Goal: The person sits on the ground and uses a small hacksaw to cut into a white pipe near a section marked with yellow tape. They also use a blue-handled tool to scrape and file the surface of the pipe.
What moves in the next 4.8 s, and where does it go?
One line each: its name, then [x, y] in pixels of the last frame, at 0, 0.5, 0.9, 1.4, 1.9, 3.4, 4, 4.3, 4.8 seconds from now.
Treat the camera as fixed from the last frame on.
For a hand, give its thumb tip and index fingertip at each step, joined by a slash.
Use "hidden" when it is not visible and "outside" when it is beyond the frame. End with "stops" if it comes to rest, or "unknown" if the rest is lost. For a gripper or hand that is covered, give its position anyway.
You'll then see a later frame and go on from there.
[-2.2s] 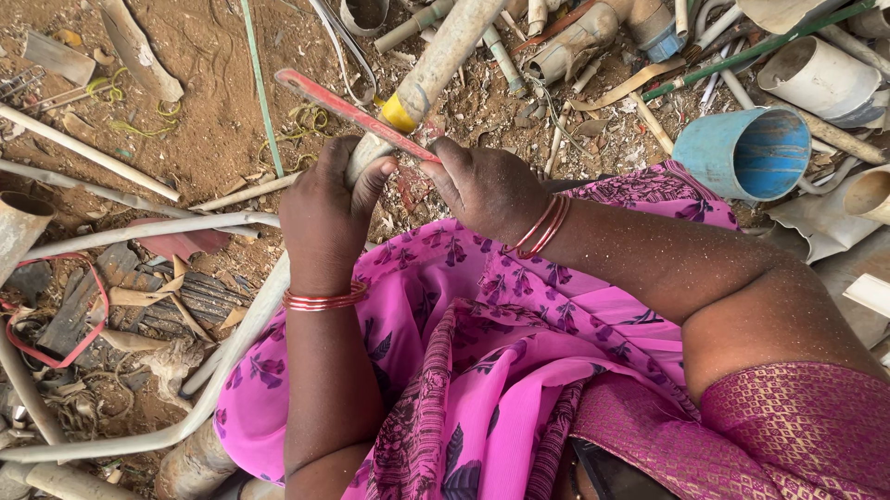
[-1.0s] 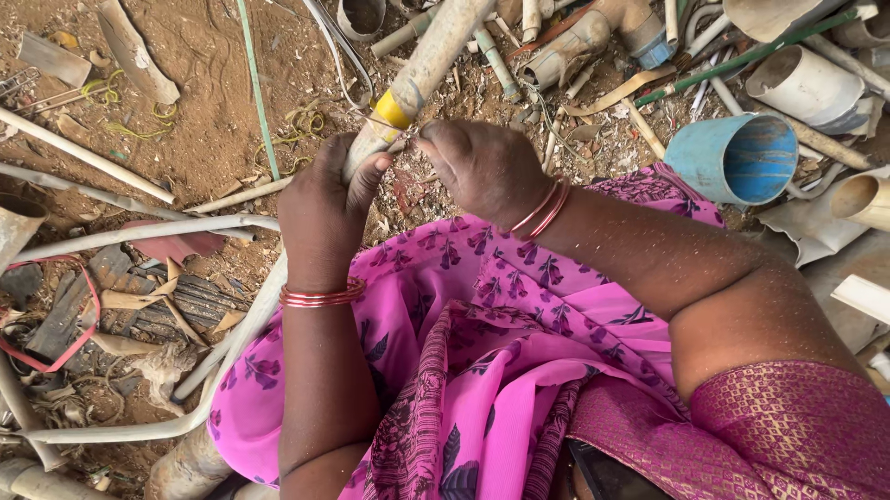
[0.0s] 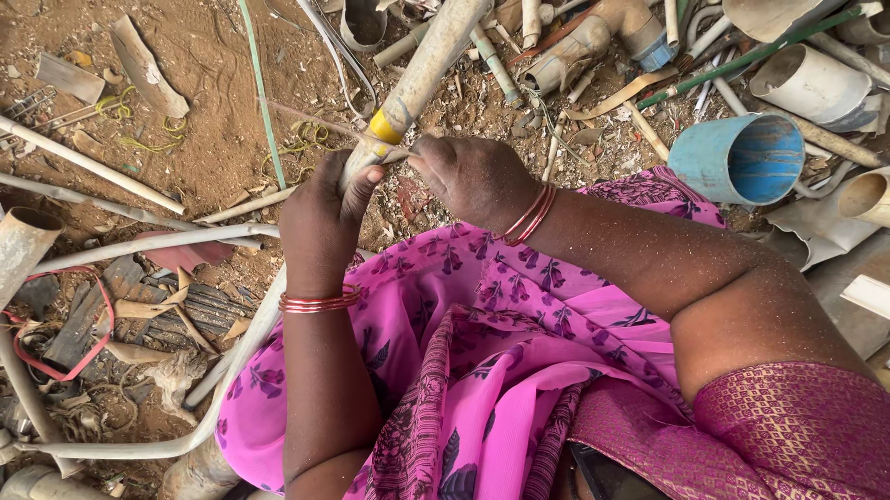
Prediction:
long white pipe with yellow tape: [385, 129] [388, 128] [387, 130] [396, 130] [395, 131] [404, 163] [408, 159] [410, 159] [406, 169]
red hacksaw blade with blue-wrapped handle: [399, 150] [401, 149] [400, 151] [404, 150] [392, 159] [547, 83] stops
left hand: [384, 173]/[351, 156] [387, 174]/[353, 156] [387, 178]/[354, 160] [393, 178]/[357, 157] [392, 179]/[360, 159] [386, 187]/[367, 162] [405, 184]/[395, 176] [405, 187]/[392, 169] [411, 196]/[379, 165]
right hand: [412, 167]/[429, 155] [411, 167]/[423, 150] [411, 171]/[427, 157] [413, 167]/[425, 148] [404, 177]/[416, 166] [546, 26]/[524, 23] [543, 26]/[518, 28] [540, 28]/[519, 34] [542, 35]/[522, 38]

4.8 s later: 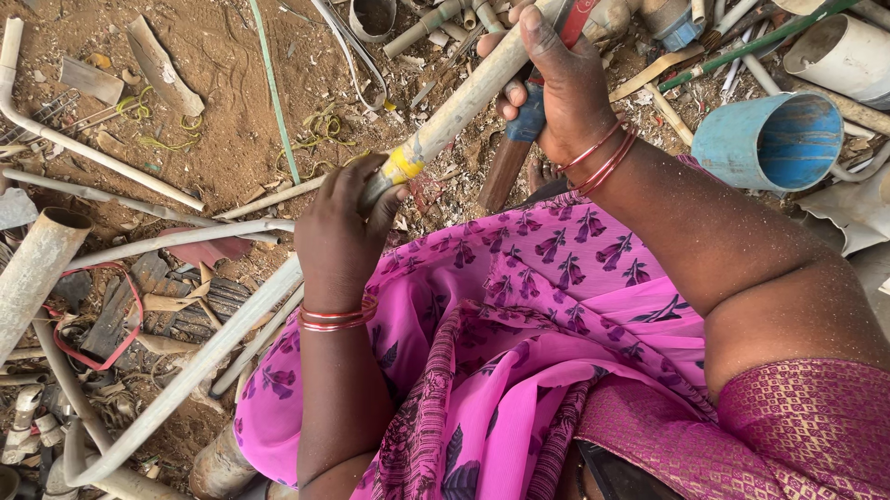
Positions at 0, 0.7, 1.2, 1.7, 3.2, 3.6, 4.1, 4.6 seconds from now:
long white pipe with yellow tape: [402, 164] [386, 155] [426, 182] [420, 158] [409, 194] [409, 207] [428, 199] [433, 195]
red hacksaw blade with blue-wrapped handle: [542, 76] [549, 72] [546, 146] [608, 94] [597, 136] [575, 145] [573, 145] [614, 130]
left hand: [409, 191]/[376, 160] [389, 184]/[358, 163] [435, 220]/[394, 177] [408, 196]/[375, 153] [409, 213]/[387, 210] [405, 211]/[390, 217] [424, 195]/[393, 193] [431, 224]/[374, 183]
right hand: [536, 20]/[517, 24] [539, 21]/[509, 1] [556, 109]/[551, 81] [575, 101]/[552, 52] [536, 146]/[537, 126] [513, 156]/[513, 139] [515, 141]/[518, 128] [554, 132]/[553, 111]

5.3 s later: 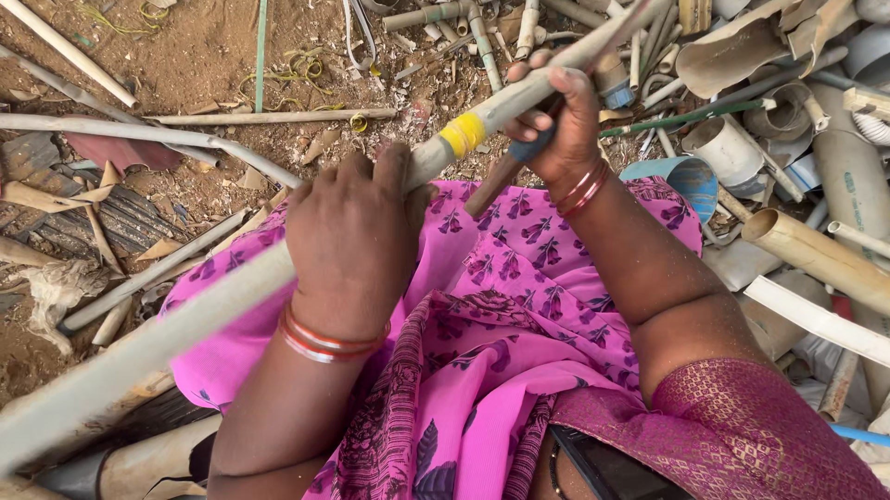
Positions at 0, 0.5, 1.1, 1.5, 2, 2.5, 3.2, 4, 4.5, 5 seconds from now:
long white pipe with yellow tape: [463, 133] [440, 160] [437, 148] [431, 160] [415, 122] [404, 57] [413, 57] [401, 60] stops
red hacksaw blade with blue-wrapped handle: [559, 100] [544, 94] [539, 108] [545, 113] [542, 102] [538, 87] [438, 90] [438, 94] [418, 114] [415, 124]
left hand: [423, 189]/[399, 160] [416, 210]/[392, 189] [438, 183]/[407, 172] [405, 170]/[403, 195] [420, 150]/[389, 125] [411, 104]/[377, 56] [415, 96]/[375, 76] [406, 99]/[362, 78] [404, 109]/[357, 79] [402, 107]/[360, 89]
right hand: [558, 72]/[543, 63] [526, 58]/[505, 69] [528, 60]/[507, 74] [531, 65]/[508, 72] [524, 57]/[507, 57] [558, 35]/[525, 55] [433, 104]/[437, 87] [434, 109]/[442, 99] [424, 124]/[431, 107] [417, 132]/[426, 124]

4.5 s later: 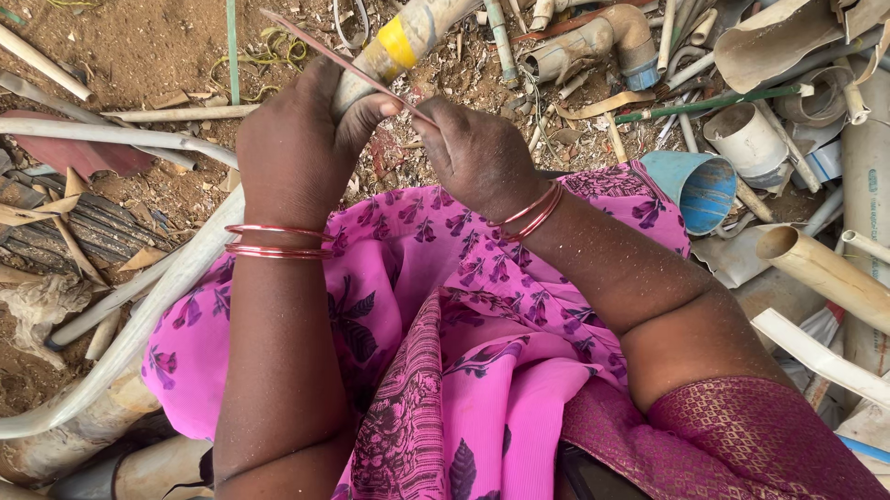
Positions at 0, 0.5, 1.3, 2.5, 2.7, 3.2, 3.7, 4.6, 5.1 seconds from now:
long white pipe with yellow tape: [396, 44] [397, 52] [392, 59] [407, 66] [399, 76] [408, 58] [393, 67] [407, 81] [420, 109]
red hacksaw blade with blue-wrapped handle: [413, 111] [409, 121] [420, 90] [450, 75] [435, 87] [420, 102] [434, 84] [557, 78] [538, 88]
left hand: [402, 113]/[344, 71] [400, 111]/[347, 82] [368, 117]/[344, 80] [366, 123]/[350, 98] [367, 127]/[352, 97] [367, 122]/[353, 94] [365, 120]/[350, 98] [368, 134]/[363, 108] [415, 161]/[396, 100]
right hand: [420, 123]/[427, 102] [412, 131]/[420, 121] [410, 104]/[421, 83] [433, 95]/[430, 108] [423, 108]/[425, 109] [409, 132]/[415, 121] [421, 111]/[430, 96] [582, 22]/[560, 11] [550, 30]/[515, 36]

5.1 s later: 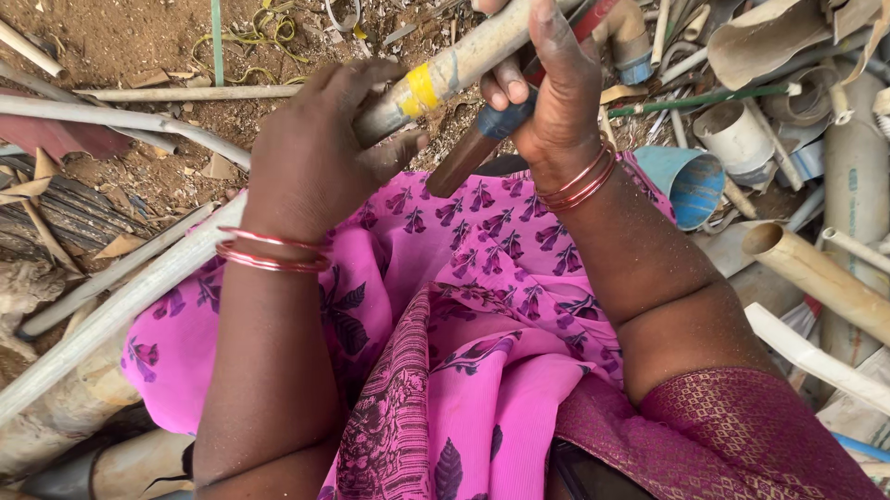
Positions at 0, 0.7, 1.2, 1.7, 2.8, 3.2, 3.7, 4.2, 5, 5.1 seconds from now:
long white pipe with yellow tape: [419, 90] [419, 99] [428, 102] [424, 105] [425, 101] [420, 96] [417, 105] [412, 110] [418, 116] [425, 125]
red hacksaw blade with blue-wrapped handle: [540, 69] [526, 90] [532, 93] [527, 94] [526, 94] [525, 87] [522, 96] [519, 96] [543, 99] [559, 103]
left hand: [414, 145]/[394, 81] [396, 104]/[385, 101] [408, 121]/[395, 120] [420, 139]/[399, 106] [423, 134]/[418, 143] [425, 166]/[437, 173] [417, 133]/[414, 138] [379, 116]/[375, 124] [453, 183]/[455, 176] [459, 233]/[463, 187]
right hand: [552, 8]/[517, 16] [538, 30]/[504, 41] [541, 34]/[501, 41] [540, 34]/[502, 43] [536, 35]/[500, 41] [531, 34]/[509, 54] [529, 37]/[506, 64] [527, 39]/[497, 48] [557, 37]/[530, 34] [569, 49]/[551, 31]

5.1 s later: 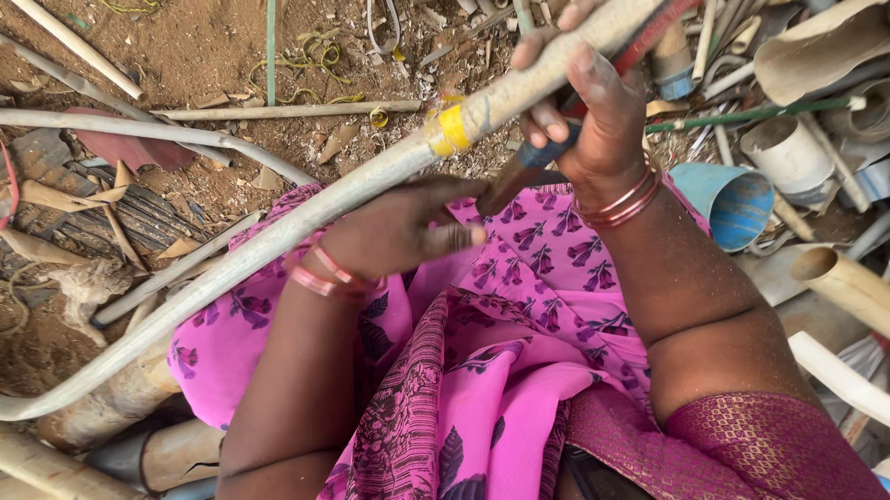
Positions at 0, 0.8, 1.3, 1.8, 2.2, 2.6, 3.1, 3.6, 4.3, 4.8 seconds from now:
long white pipe with yellow tape: [449, 131] [503, 58] [478, 86] [502, 68] [487, 83] [481, 111] [479, 118] [478, 125] [478, 107] [513, 107]
red hacksaw blade with blue-wrapped handle: [580, 107] [615, 55] [591, 79] [610, 66] [604, 76] [592, 107] [595, 114] [590, 123] [592, 95] [619, 116]
left hand: [481, 234]/[487, 190] [466, 117]/[434, 68] [465, 118]/[450, 113] [509, 181]/[492, 164] [457, 115]/[432, 79] [484, 149]/[451, 104] [483, 155]/[454, 101] [472, 137]/[450, 119] [467, 125]/[450, 109] [481, 149]/[459, 88]
right hand: [588, 54]/[572, 37] outside [608, 20]/[599, 9] outside [629, 28]/[628, 8] [620, 70]/[626, 44] [616, 82]/[621, 52] [616, 80]/[621, 54] [605, 40]/[592, 28] [664, 81]/[651, 22]

